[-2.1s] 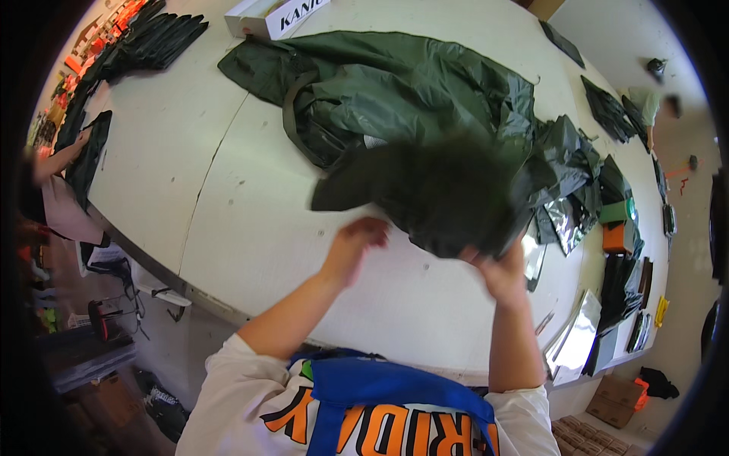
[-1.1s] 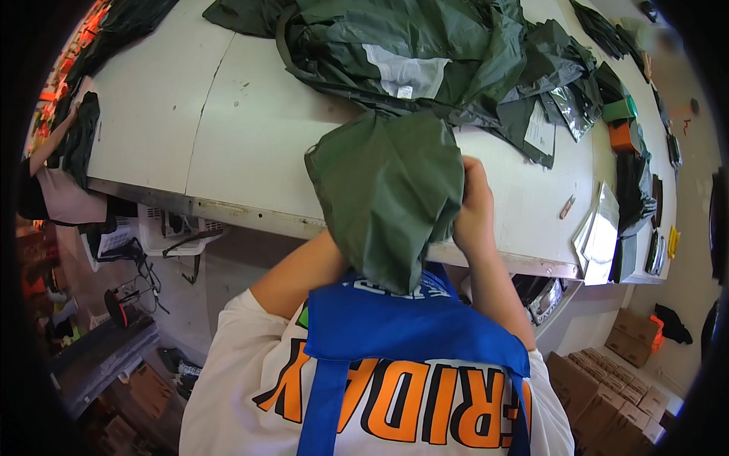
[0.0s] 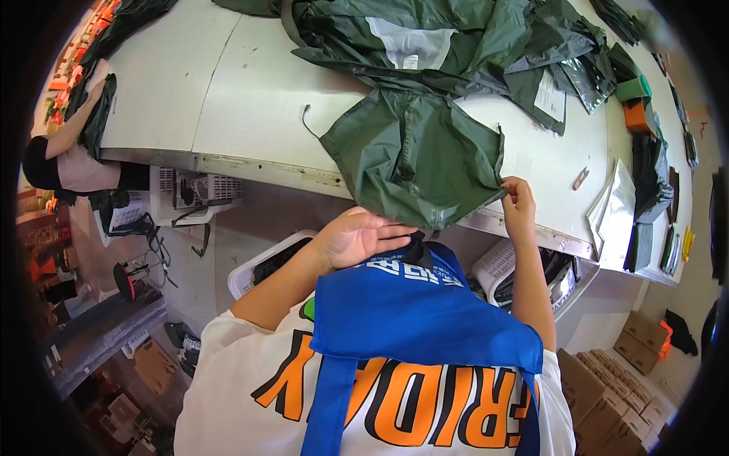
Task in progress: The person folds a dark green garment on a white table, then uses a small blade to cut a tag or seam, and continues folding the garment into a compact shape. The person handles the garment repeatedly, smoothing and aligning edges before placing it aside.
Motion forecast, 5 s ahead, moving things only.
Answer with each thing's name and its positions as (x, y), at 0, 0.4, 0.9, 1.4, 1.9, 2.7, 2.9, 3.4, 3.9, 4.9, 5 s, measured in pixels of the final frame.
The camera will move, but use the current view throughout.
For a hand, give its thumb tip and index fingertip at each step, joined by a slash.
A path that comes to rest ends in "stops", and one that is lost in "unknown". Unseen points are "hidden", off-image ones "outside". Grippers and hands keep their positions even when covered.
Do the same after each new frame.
dark green rain jacket: (410, 63) (415, 70) (428, 64) (427, 64) (433, 63) (414, 57) (416, 60) (420, 64) (414, 59) (419, 39) (418, 38)
small thread snips: (581, 179) (581, 179) (581, 179) (567, 154) (467, 193) (558, 182) stops
left hand: (380, 211)/(400, 203) (414, 201)/(426, 190) (435, 194)/(438, 178) (428, 199)/(429, 176) (435, 189)/(438, 176) (343, 163)/(344, 150) (327, 159)/(328, 152) (319, 139)/(315, 138) (329, 143)/(317, 134) (411, 173)/(414, 160) (408, 170)/(411, 154)
right hand: (505, 193)/(505, 187) (499, 205)/(497, 184) (541, 157)/(552, 154) (562, 167)/(557, 161) (461, 207)/(471, 183) (483, 194)/(479, 172) (514, 173)/(508, 160) (428, 208)/(427, 200) (399, 219)/(404, 174) (421, 169)/(425, 136) (423, 170)/(427, 138)

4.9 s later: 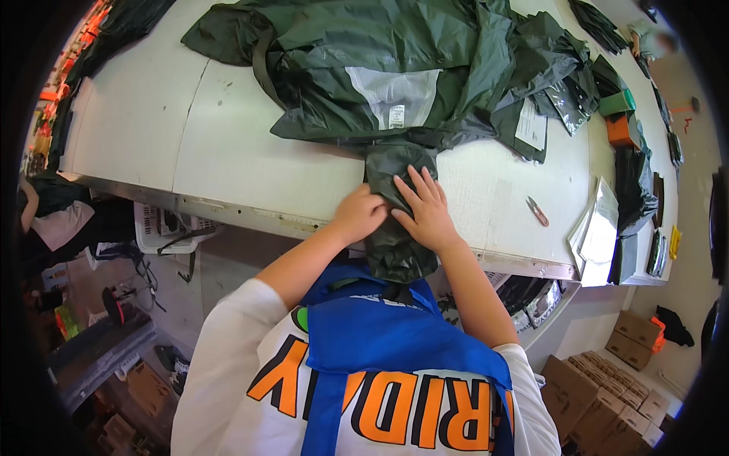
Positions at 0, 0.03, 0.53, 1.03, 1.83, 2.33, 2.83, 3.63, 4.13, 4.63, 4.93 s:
dark green rain jacket: (393, 74) (393, 73) (387, 69) (395, 67) (383, 52) (371, 61) (370, 65) (370, 60) (373, 61) (376, 71) (372, 75)
left hand: (388, 215)/(390, 200) (384, 213)/(387, 195) (401, 219)/(408, 186) (401, 215)/(413, 194) (401, 204)/(396, 198) (401, 193)/(400, 182) (407, 193)/(402, 177) (404, 175)/(402, 164) (391, 153)/(391, 135) (375, 160)/(370, 159) (429, 167)/(430, 163)
right hand: (397, 212)/(400, 178) (399, 212)/(402, 180) (416, 148)/(415, 143) (437, 236)/(422, 225) (414, 223)/(412, 203) (433, 156)/(433, 146) (425, 161)/(426, 145) (429, 155)/(432, 142) (428, 150)/(428, 139) (428, 164)/(431, 154) (436, 167)/(439, 150)

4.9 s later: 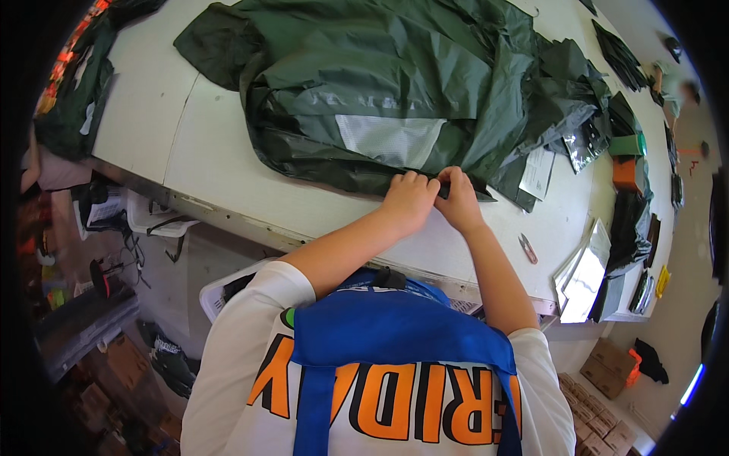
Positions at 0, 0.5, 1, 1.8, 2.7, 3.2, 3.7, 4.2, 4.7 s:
dark green rain jacket: (382, 91) (388, 98) (386, 97) (398, 103) (401, 105) (404, 110) (402, 112) stops
small thread snips: (529, 249) (529, 249) (529, 249) (534, 242) (505, 222) (479, 191) (481, 192) (480, 188) (475, 194)
left hand: (426, 199)/(427, 194) (439, 203)/(430, 201) (343, 162)/(337, 157) (400, 139)/(383, 163) (410, 157)/(376, 176) (414, 164)/(388, 184) (412, 167)/(383, 187) (416, 163)/(378, 186) (415, 165)/(377, 186)
right hand: (433, 197)/(439, 180) (451, 205)/(453, 198) (493, 195)/(496, 193) (529, 243)/(534, 237) (470, 231)/(469, 225) (468, 204)/(478, 180) (466, 204)/(476, 181) (470, 197)/(479, 176) (462, 205)/(472, 180)

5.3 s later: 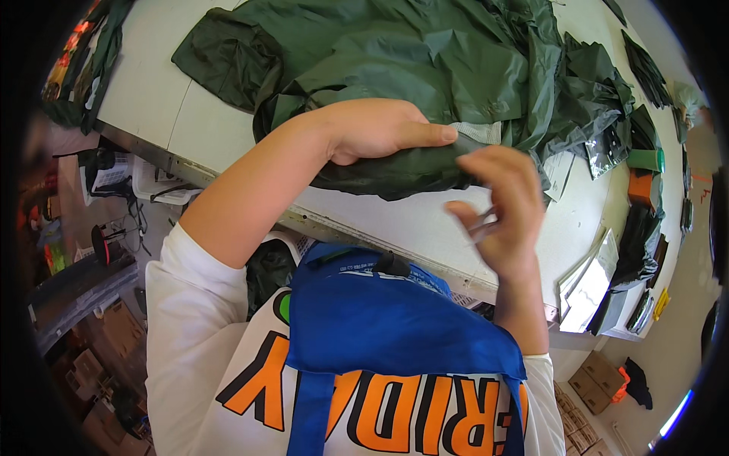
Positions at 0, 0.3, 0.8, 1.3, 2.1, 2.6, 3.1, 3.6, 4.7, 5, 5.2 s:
dark green rain jacket: (404, 82) (394, 76) (391, 79) (398, 82) (403, 84) (402, 88) (400, 87) (393, 88) (385, 129) (377, 137) (354, 133)
small thread snips: (483, 223) (416, 206) (466, 202) (484, 229) (455, 187) (439, 189) (467, 232) (461, 247) (501, 238) (508, 237) (399, 184)
left hand: (454, 136)/(429, 169) (455, 131)/(440, 154) (405, 149)/(391, 152) (410, 157)/(402, 159) (411, 165)/(403, 170) (417, 172)/(406, 176) (420, 172)/(410, 174) (423, 180)/(417, 183) (229, 167)/(195, 172) (214, 164)/(209, 161) (283, 213)/(286, 213)
right hand: (450, 198)/(471, 168) (421, 192)/(411, 175) (437, 170)/(442, 160) (440, 254)/(470, 184) (453, 203)/(466, 178) (440, 205)/(448, 183) (432, 216)/(440, 191) (441, 218)/(443, 196) (466, 257)/(472, 247) (483, 237)/(478, 236) (394, 209)/(386, 170)

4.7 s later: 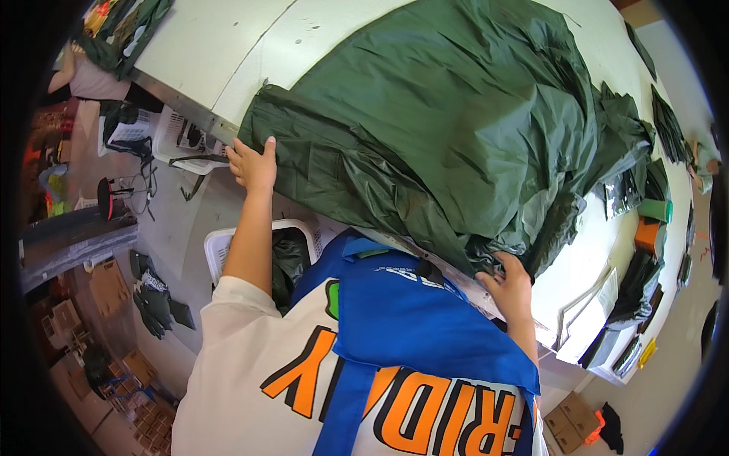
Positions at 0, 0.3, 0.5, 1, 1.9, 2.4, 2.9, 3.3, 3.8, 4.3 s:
small thread snips: (536, 252) (538, 253) (478, 184) (467, 224) (441, 275) (464, 195) (447, 215) (486, 181) (487, 127) (408, 182)
left hand: (274, 141)/(236, 139) (270, 132)/(264, 127) (355, 190)/(365, 190) (338, 193)/(331, 178) (380, 221)/(393, 218) (378, 230)/(376, 240) (373, 235)/(352, 234) (353, 239)/(328, 227) (348, 226)/(345, 233) (334, 228)/(336, 228)
right hand: (494, 269)/(500, 261) (517, 251)/(512, 249) (478, 203)/(460, 170) (427, 229)/(441, 226) (417, 266)/(421, 249) (446, 211)/(452, 179) (404, 222)/(408, 204) (449, 182)/(442, 183) (443, 136)/(435, 135) (395, 198)/(390, 178)

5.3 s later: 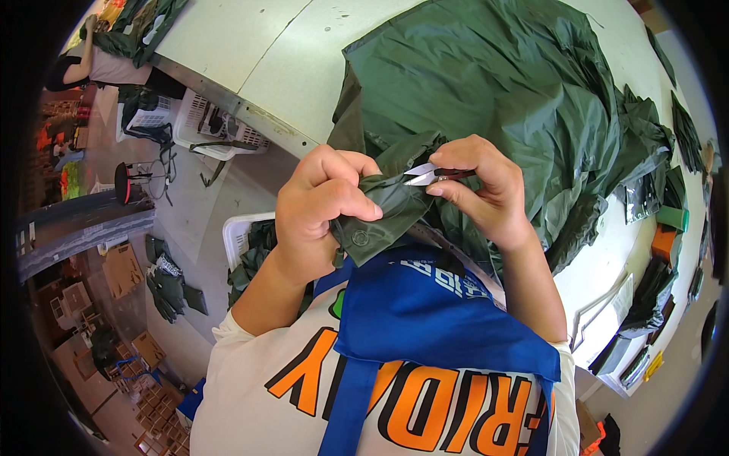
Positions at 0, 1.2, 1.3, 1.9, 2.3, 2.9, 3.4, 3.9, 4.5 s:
dark green rain jacket: (478, 123) (479, 126) (480, 126) (483, 124) (466, 127) (448, 110) (493, 101) (498, 94) (517, 117)
small thread snips: (435, 174) (514, 231) (518, 228) (470, 244) (435, 252) (449, 216) (441, 116) (465, 103) (382, 226)
left hand: (389, 227)/(375, 214) (413, 205)/(374, 182) (417, 205)/(377, 181) (380, 224)/(411, 152) (317, 122)/(316, 81) (314, 157)/(328, 89) (366, 150)/(387, 104) (370, 159)/(391, 113) (455, 64)/(423, 28)
right hand: (431, 191)/(437, 163) (494, 273)/(497, 232) (484, 255)/(491, 210) (464, 247)/(450, 233) (436, 254)/(427, 246) (451, 231)/(436, 190) (436, 135)/(447, 104) (455, 117)/(465, 91) (390, 218)/(390, 197)

